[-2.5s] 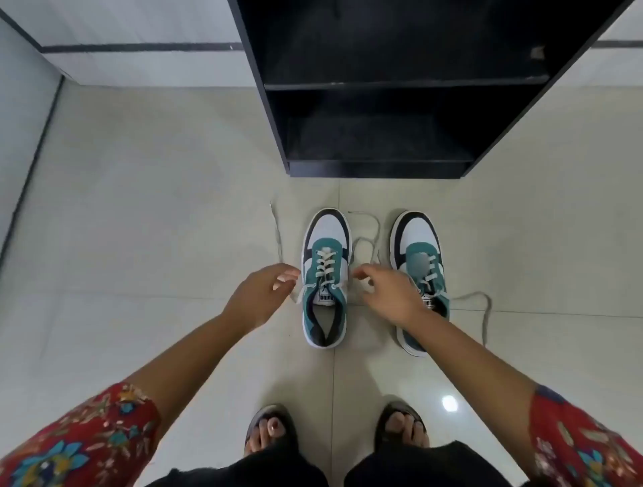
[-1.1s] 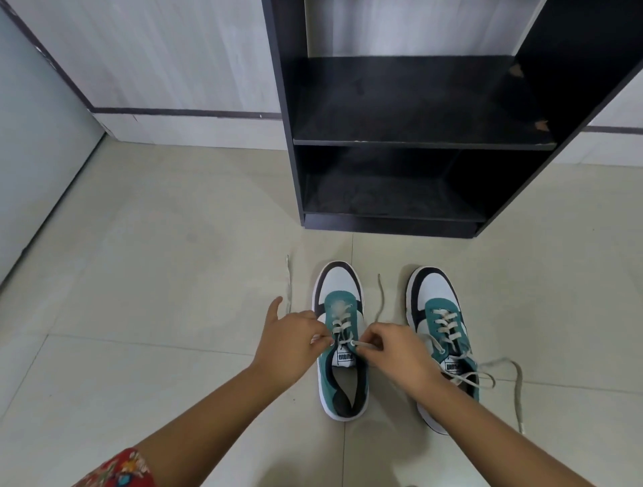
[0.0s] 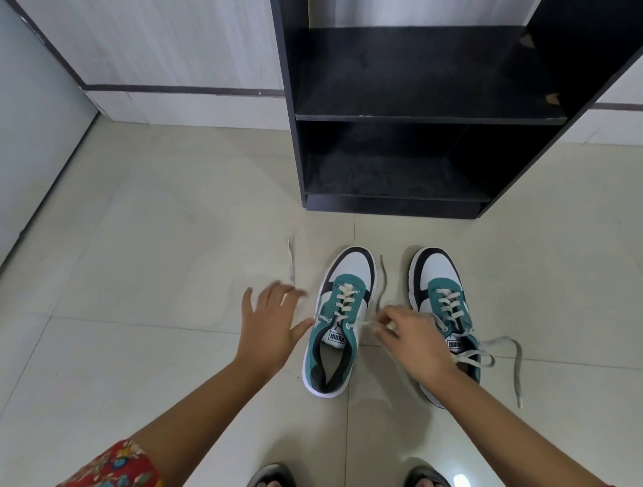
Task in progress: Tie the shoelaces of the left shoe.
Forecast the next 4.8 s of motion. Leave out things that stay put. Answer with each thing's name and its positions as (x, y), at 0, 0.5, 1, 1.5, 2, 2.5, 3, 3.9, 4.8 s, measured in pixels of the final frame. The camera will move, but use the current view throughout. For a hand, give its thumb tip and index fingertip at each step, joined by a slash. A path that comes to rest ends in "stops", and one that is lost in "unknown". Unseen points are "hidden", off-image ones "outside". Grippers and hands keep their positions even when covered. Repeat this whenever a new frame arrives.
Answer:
left hand: (310, 312)/(304, 301) (323, 295)/(332, 310) (334, 222)/(352, 244) (358, 295)/(369, 249) (344, 273)/(352, 281) (307, 258)/(301, 275) (316, 304)/(324, 294) (328, 315)/(329, 310) (313, 320)/(315, 326)
right hand: (372, 325)/(374, 320) (358, 308)/(347, 317) (325, 274)/(321, 275) (367, 244)/(356, 257) (359, 257)/(361, 276) (418, 253)/(441, 276) (350, 310)/(359, 306) (333, 341)/(357, 331) (381, 327)/(391, 335)

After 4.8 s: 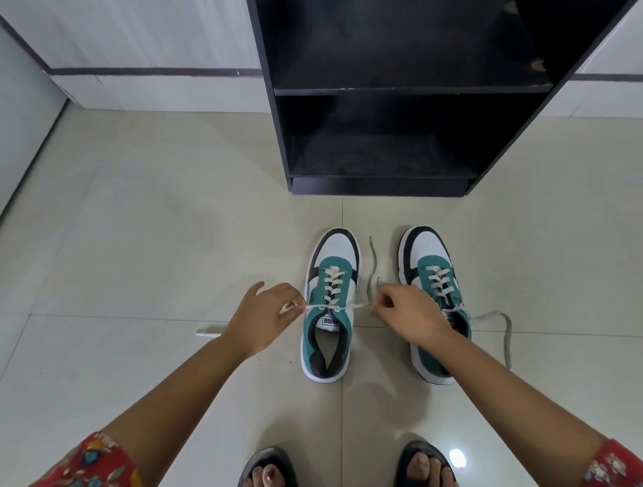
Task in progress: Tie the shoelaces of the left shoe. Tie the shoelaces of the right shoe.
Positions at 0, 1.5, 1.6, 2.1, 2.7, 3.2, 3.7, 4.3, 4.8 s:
teal, white and black sneaker: (331, 304) (329, 306) (330, 307) (331, 307) (328, 308) (328, 307) (327, 307) (321, 309) (294, 308)
left hand: (302, 304)/(305, 310) (327, 284)/(334, 290) (326, 289)/(335, 298) (321, 293)/(326, 288) (327, 300)/(319, 298) (290, 286)/(289, 293) (286, 287)/(290, 293) (314, 300)/(293, 290) (281, 300)/(279, 274)
right hand: (372, 307)/(382, 314) (337, 291)/(332, 287) (336, 291)/(332, 291) (339, 291)/(331, 291) (323, 297)/(338, 317) (366, 310)/(364, 318) (374, 300)/(383, 310) (338, 330)/(347, 310) (350, 325)/(346, 310)

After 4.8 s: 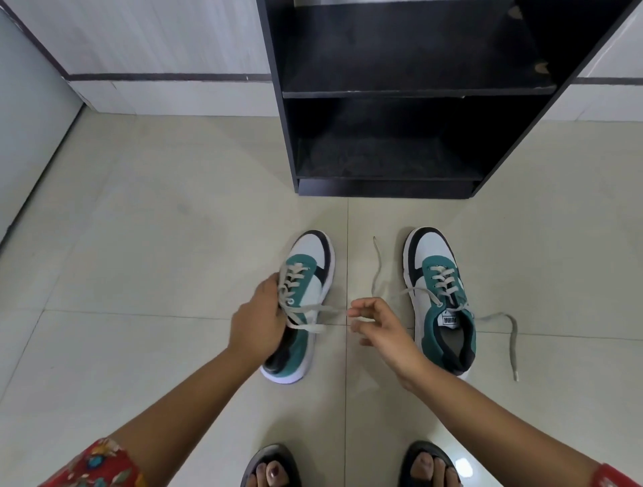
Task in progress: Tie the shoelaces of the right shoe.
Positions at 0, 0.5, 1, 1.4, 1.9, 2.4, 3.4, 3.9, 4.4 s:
teal, white and black sneaker: (299, 306) (278, 294) stops
teal, white and black sneaker: (440, 302) (437, 304) (398, 310) stops
left hand: (286, 297)/(285, 272) (323, 303)/(329, 262) (348, 309)/(364, 297) (379, 298)/(385, 286) (391, 308)/(385, 305) (344, 296)/(338, 299) (395, 300)/(383, 311) (390, 297)/(382, 307) (350, 293)/(365, 296)
right hand: (354, 323)/(350, 308) (444, 308)/(439, 278) (407, 327)/(411, 287) (408, 316)/(418, 323) (410, 313)/(415, 316) (431, 321)/(446, 326) (409, 304)/(416, 315) (420, 306)/(407, 307) (425, 318)/(412, 313)

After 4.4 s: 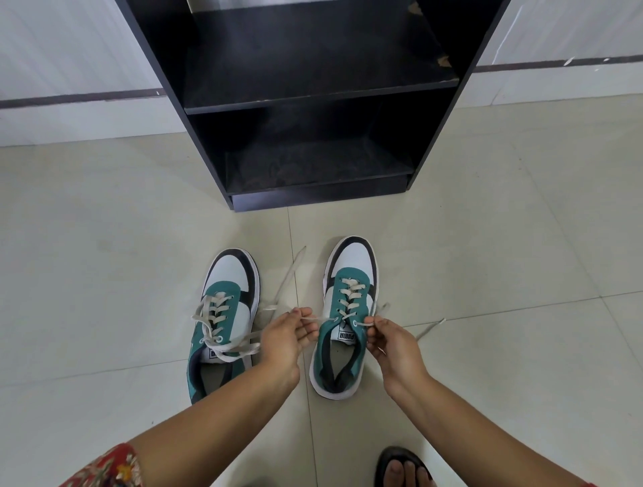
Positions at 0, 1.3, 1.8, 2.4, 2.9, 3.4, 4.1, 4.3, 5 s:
left hand: (297, 310)/(312, 311) (342, 299)/(328, 313) (332, 292)/(329, 316) (306, 271)/(285, 300) (296, 304)/(295, 291) (314, 305)/(314, 305) (322, 311)/(323, 316) (317, 313)/(319, 321) (334, 295)/(349, 302)
right hand: (375, 323)/(361, 320) (343, 326)/(341, 330) (345, 332)/(333, 299) (377, 271)/(394, 298) (387, 341)/(408, 338) (382, 317)/(395, 332) (371, 329)/(380, 337) (371, 336)/(380, 340) (361, 293)/(349, 304)

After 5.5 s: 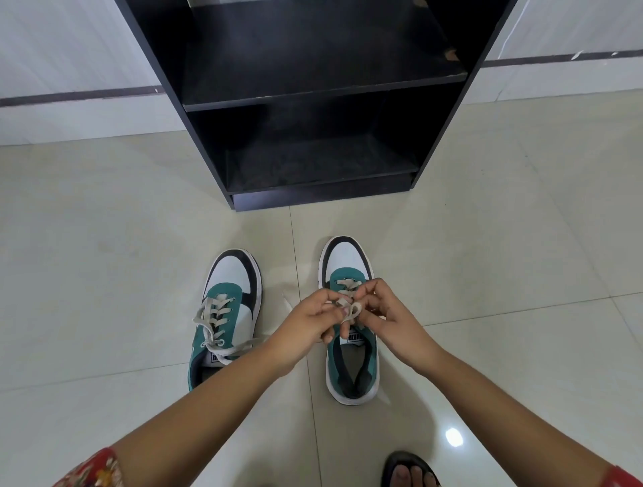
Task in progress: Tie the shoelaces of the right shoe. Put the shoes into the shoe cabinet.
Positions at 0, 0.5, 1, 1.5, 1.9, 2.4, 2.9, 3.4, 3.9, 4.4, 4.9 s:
teal, white and black sneaker: (225, 326) (225, 326) (225, 326) (225, 326) (225, 326) (225, 326) (225, 326) (225, 326) (226, 334) (249, 262) outside
teal, white and black sneaker: (350, 321) (350, 321) (349, 322) (350, 322) (351, 321) (350, 321) (349, 321) (347, 322) (337, 316) (341, 264) outside
left hand: (348, 308)/(354, 306) (349, 310)/(343, 309) (332, 312)/(340, 300) (348, 309)/(340, 307) (326, 310)/(325, 310) (313, 300)/(312, 308) (303, 305)/(299, 307) (305, 340)/(305, 319) (247, 414)/(237, 387) (249, 346)/(231, 351) (147, 50)/(90, 60)
right hand: (352, 309)/(354, 303) (355, 299)/(356, 306) (358, 294)/(350, 297) (352, 313)/(363, 328) (386, 329)/(392, 346) (391, 313)/(407, 326) (398, 320)/(412, 331) (351, 383)/(356, 352) (344, 385)/(340, 360) (359, 359)/(366, 342) (385, 109)/(410, 72)

